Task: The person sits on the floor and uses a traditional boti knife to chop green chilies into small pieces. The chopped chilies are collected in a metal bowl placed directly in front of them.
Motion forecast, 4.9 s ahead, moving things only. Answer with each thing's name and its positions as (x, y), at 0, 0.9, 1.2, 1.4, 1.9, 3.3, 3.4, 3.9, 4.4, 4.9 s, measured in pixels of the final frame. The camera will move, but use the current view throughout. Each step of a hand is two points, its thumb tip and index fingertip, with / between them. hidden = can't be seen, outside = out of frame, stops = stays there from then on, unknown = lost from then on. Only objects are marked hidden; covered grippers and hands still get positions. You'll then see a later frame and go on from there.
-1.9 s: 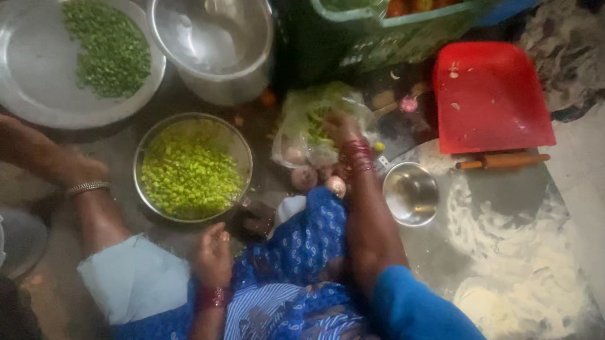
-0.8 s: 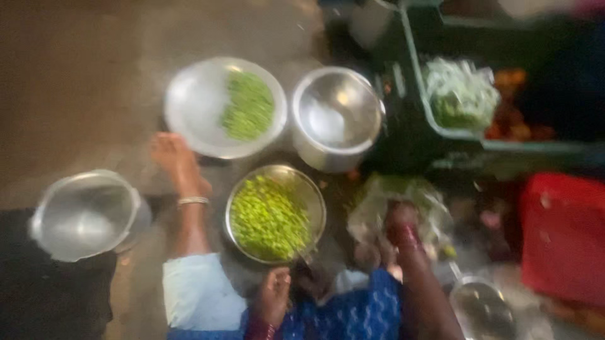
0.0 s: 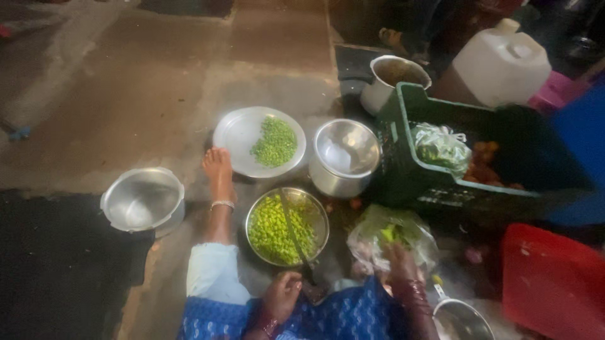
bunch of green chilies: (389, 236) (305, 316) (300, 317) (308, 319) (300, 312) (314, 284) (312, 281) (309, 247) (315, 240) (315, 238)
left hand: (300, 283)/(299, 276) (295, 309)/(300, 289) (300, 311)/(304, 301) (306, 310)/(309, 300) (294, 300)/(293, 291) (298, 289)/(297, 285) (298, 283)/(295, 279) (300, 264)/(294, 251) (301, 255)/(297, 244) (297, 248)/(296, 243)
right hand: (384, 262)/(385, 244) (329, 320)/(316, 307) (331, 328)/(316, 321) (331, 329)/(318, 321) (313, 331)/(307, 316) (306, 298)/(307, 283) (304, 293)/(305, 280) (310, 247)/(308, 246) (308, 248)/(307, 243) (309, 245)/(309, 241)

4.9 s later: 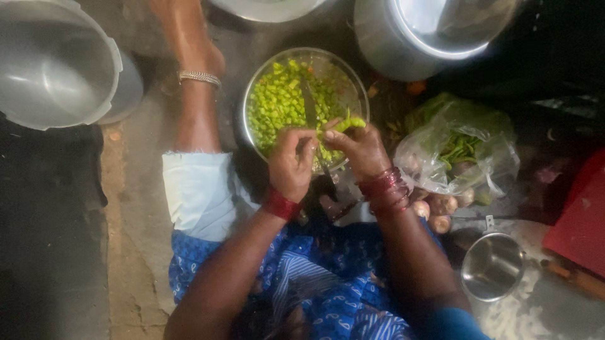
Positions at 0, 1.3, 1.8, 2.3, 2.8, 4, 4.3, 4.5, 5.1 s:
bunch of green chilies: (340, 127) (338, 127) (335, 139) (326, 140) (322, 145) (319, 149) (317, 143) (315, 137) (319, 141)
left hand: (312, 141)/(311, 135) (317, 140)/(312, 132) (321, 150)/(316, 139) (317, 147)/(312, 140) (308, 148)/(311, 145) (316, 149)/(311, 142) (321, 147)/(313, 133) (321, 143)/(314, 129) (315, 149)/(310, 138)
right hand: (329, 134)/(328, 127) (330, 136)/(333, 125) (328, 144)/(325, 136) (331, 144)/(331, 137) (334, 146)/(331, 141) (325, 146)/(325, 142) (328, 146)/(329, 138) (327, 140)/(329, 133) (333, 142)/(331, 137)

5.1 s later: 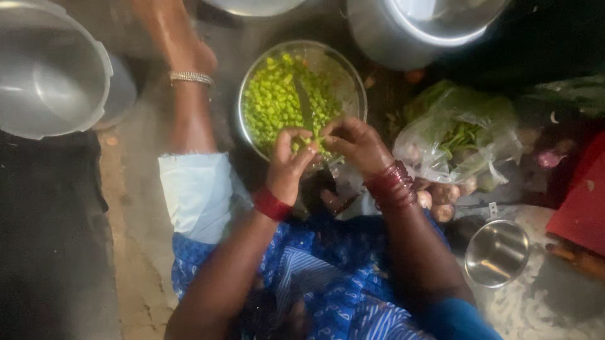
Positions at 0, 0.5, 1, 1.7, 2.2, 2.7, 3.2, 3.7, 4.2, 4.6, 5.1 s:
bunch of green chilies: hidden hidden hidden hidden hidden hidden hidden hidden (445, 149) (368, 134) (337, 136)
left hand: (312, 149)/(306, 139) (307, 145)/(299, 134) (277, 120)/(287, 104) (288, 123)/(289, 111) (286, 122)/(288, 117) (278, 126)/(284, 120) (280, 127)/(279, 118) (282, 130)/(282, 116) (282, 125)/(276, 112) (346, 161)/(344, 144) (314, 140)/(315, 132)
right hand: (329, 141)/(327, 136) (317, 141)/(317, 133) (430, 132)/(429, 131) (449, 151)/(459, 139) (445, 148)/(450, 139) (439, 128)/(437, 124) (433, 126)/(437, 121) (457, 130)/(462, 123) (455, 153)/(442, 145) (379, 144)/(365, 134) (365, 142)/(358, 127)

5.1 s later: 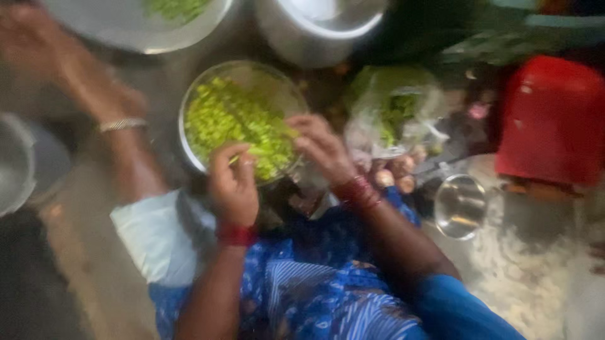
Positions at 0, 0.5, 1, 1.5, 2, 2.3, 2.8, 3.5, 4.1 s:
bunch of green chilies: (269, 144) (263, 160) (289, 160) (289, 138) (291, 139) (286, 141) (291, 143) (282, 150) (276, 153)
left hand: (248, 154)/(246, 147) (250, 162)/(247, 150) (257, 164)/(263, 154) (261, 159)/(256, 152) (262, 167)/(257, 161) (263, 163)/(254, 155) (262, 168)/(258, 161) (259, 169)/(254, 163) (267, 166)/(259, 161)
right hand: (299, 141)/(289, 129) (287, 146)/(272, 140) (272, 170)/(266, 159) (284, 139)/(285, 128) (285, 146)/(286, 139) (279, 145)/(279, 138) (283, 151)/(284, 143) (275, 156)/(275, 149) (273, 161)/(272, 154)

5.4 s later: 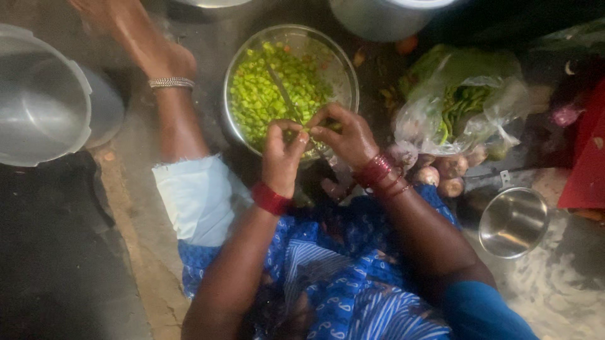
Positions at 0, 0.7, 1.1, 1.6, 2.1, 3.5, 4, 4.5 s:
left hand: (305, 136)/(297, 128) (308, 145)/(302, 136) (307, 141)/(302, 131) (311, 135)/(299, 123) (304, 130)/(291, 123) (286, 130)/(289, 126) (300, 131)/(292, 123) (297, 135)/(292, 127)
right hand: (313, 133)/(315, 125) (315, 135)/(315, 129) (315, 130)/(317, 126) (315, 129)/(314, 115) (291, 119)/(292, 106) (319, 117)/(317, 112) (314, 124)/(313, 120) (320, 125)/(319, 118)

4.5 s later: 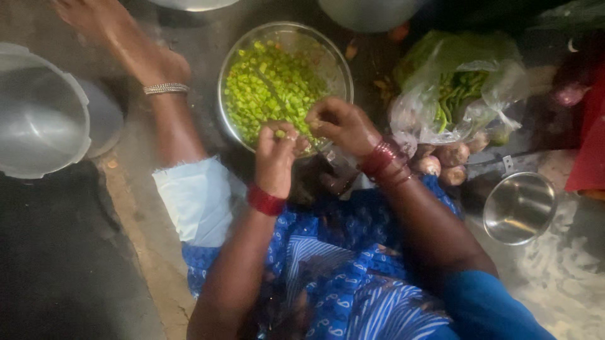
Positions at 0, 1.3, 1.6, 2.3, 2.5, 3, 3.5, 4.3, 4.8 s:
bunch of green chilies: hidden hidden hidden hidden hidden hidden (464, 96) (319, 130) (320, 121)
left hand: (292, 136)/(286, 127) (303, 128)/(293, 121) (298, 131)/(291, 124) (245, 108)/(257, 83) (252, 105)/(264, 84) (262, 104)/(268, 86) (266, 118)/(261, 107) (295, 138)/(292, 133) (305, 139)/(298, 134)
right hand: (314, 124)/(312, 116) (307, 118)/(307, 113) (306, 123)/(306, 118) (453, 85)/(458, 80) (465, 86)/(470, 82) (457, 85)/(462, 72) (493, 87)/(483, 87) (336, 123)/(329, 120) (323, 125)/(323, 117)

